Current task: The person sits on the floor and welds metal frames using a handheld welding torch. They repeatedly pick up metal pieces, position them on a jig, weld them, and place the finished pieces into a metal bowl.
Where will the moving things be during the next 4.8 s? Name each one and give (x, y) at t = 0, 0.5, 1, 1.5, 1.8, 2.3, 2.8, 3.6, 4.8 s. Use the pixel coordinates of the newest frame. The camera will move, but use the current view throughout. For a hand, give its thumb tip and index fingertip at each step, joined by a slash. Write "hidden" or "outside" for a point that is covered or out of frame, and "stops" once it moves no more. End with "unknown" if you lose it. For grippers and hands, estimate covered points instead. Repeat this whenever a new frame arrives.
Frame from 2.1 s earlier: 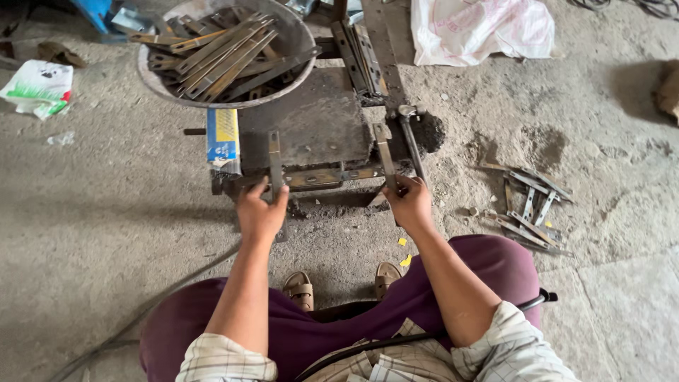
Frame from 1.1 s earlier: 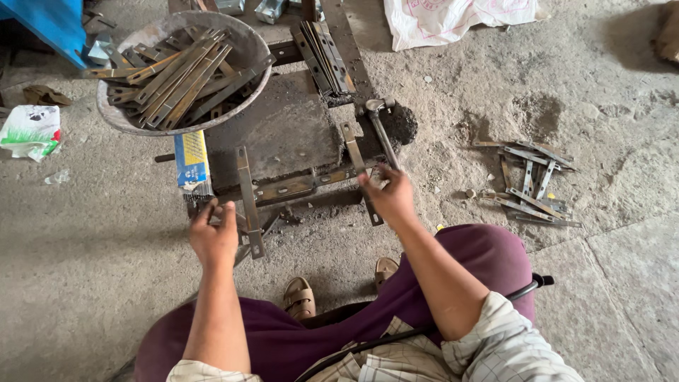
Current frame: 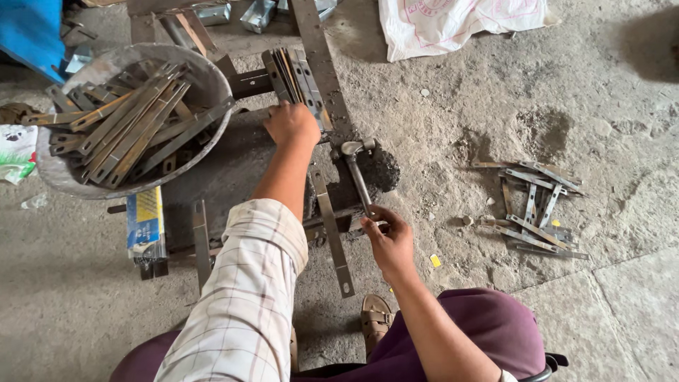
flat metal bar with holes: (277, 81) (278, 77) (290, 111) (339, 257) (287, 247) (275, 227) (276, 227) (263, 232) (272, 230)
left hand: (306, 125)/(298, 116) (302, 111)/(296, 110) (282, 150)/(296, 147) (321, 283)/(334, 261) (292, 257)/(297, 242) (273, 235)/(277, 218) (273, 237)/(276, 219) (247, 241)/(244, 207) (225, 243)/(229, 205)
right hand: (364, 222)/(368, 209) (366, 222)/(369, 210) (372, 216)/(375, 204) (364, 227)/(348, 223) (370, 222)/(361, 208) (374, 215)/(375, 202) (373, 214)/(375, 201) (377, 208)/(376, 192) (357, 235)/(370, 190)

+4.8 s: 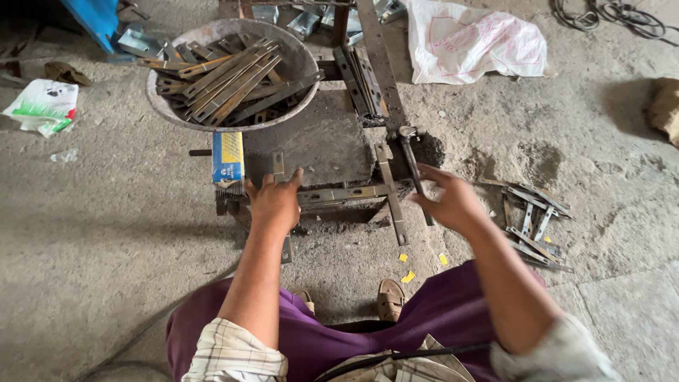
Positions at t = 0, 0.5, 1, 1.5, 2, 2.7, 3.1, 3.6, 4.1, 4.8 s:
black welding torch with cable: hidden (549, 324) (650, 235) (454, 222) (438, 215) (439, 218) (440, 219) (439, 218) (437, 218) (433, 218)
left hand: (291, 202)/(300, 169) (337, 224)/(332, 188) (338, 222)/(333, 187) (336, 219)/(331, 187) (338, 220)/(333, 187) (336, 219)/(332, 186) (335, 218)/(331, 186) (337, 219)/(332, 185) stops
right hand: (412, 203)/(421, 171) (551, 313)/(558, 321) outside/(629, 235) (420, 240)/(441, 230) (407, 235)/(427, 223) (409, 238)/(426, 228) (412, 237)/(427, 227) (410, 236)/(426, 223) stops

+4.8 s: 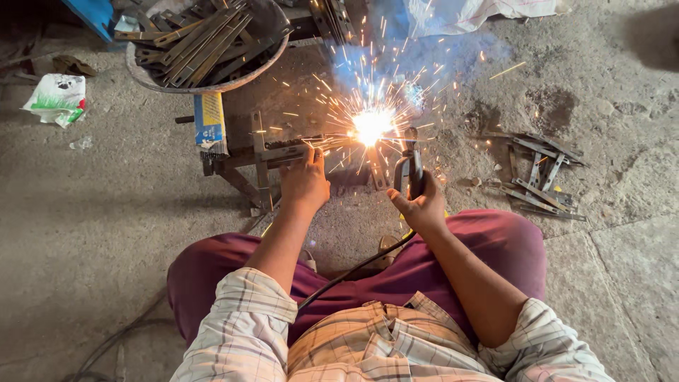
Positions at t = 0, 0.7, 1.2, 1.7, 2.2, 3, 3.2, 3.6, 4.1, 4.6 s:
slotted flat metal strip: (261, 160) (261, 160) (261, 160) (261, 160) (261, 160) (261, 160) (261, 160) (261, 160) (258, 160) (320, 152)
slotted flat metal strip: (373, 151) (373, 151) (373, 151) (373, 151) (373, 151) (373, 151) (373, 151) (373, 151) (370, 137) (273, 76)
flat metal bar with holes: (314, 149) (323, 145) (316, 150) (314, 148) (310, 147) (315, 147) (322, 142) (322, 148) (313, 146) (289, 112)
black welding torch with cable: (411, 167) (286, 205) (249, 200) (242, 199) (240, 200) (242, 200) (247, 193) (413, 122) (464, 125) (379, 152)
left hand: (327, 183)/(317, 147) (338, 183)/(327, 146) (283, 215)/(271, 198) (285, 211)/(276, 192) (288, 208)/(279, 192) (292, 208)/(283, 194) (312, 195)/(305, 182) (335, 148)/(333, 144) (320, 145)/(321, 148) (301, 118)/(299, 109)
right hand: (390, 192)/(410, 180) (311, 223)/(302, 200) (275, 216)/(253, 197) (271, 214)/(245, 199) (265, 218)/(240, 202) (265, 212)/(238, 196) (273, 207)/(258, 185) (424, 131)/(416, 121) (459, 137)/(463, 133) (369, 184)/(396, 141)

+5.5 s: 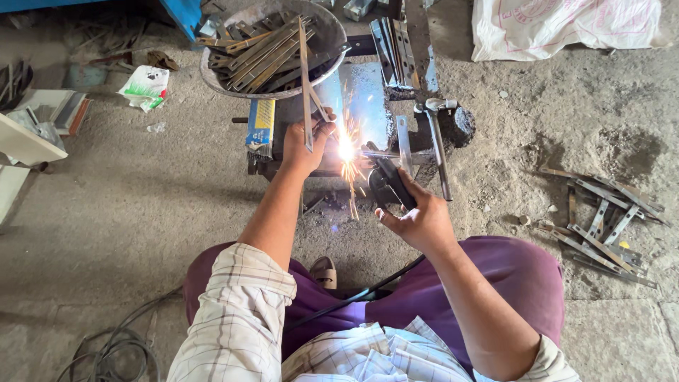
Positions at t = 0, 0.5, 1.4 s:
slotted flat metal strip: (306, 85) (312, 83) (323, 79)

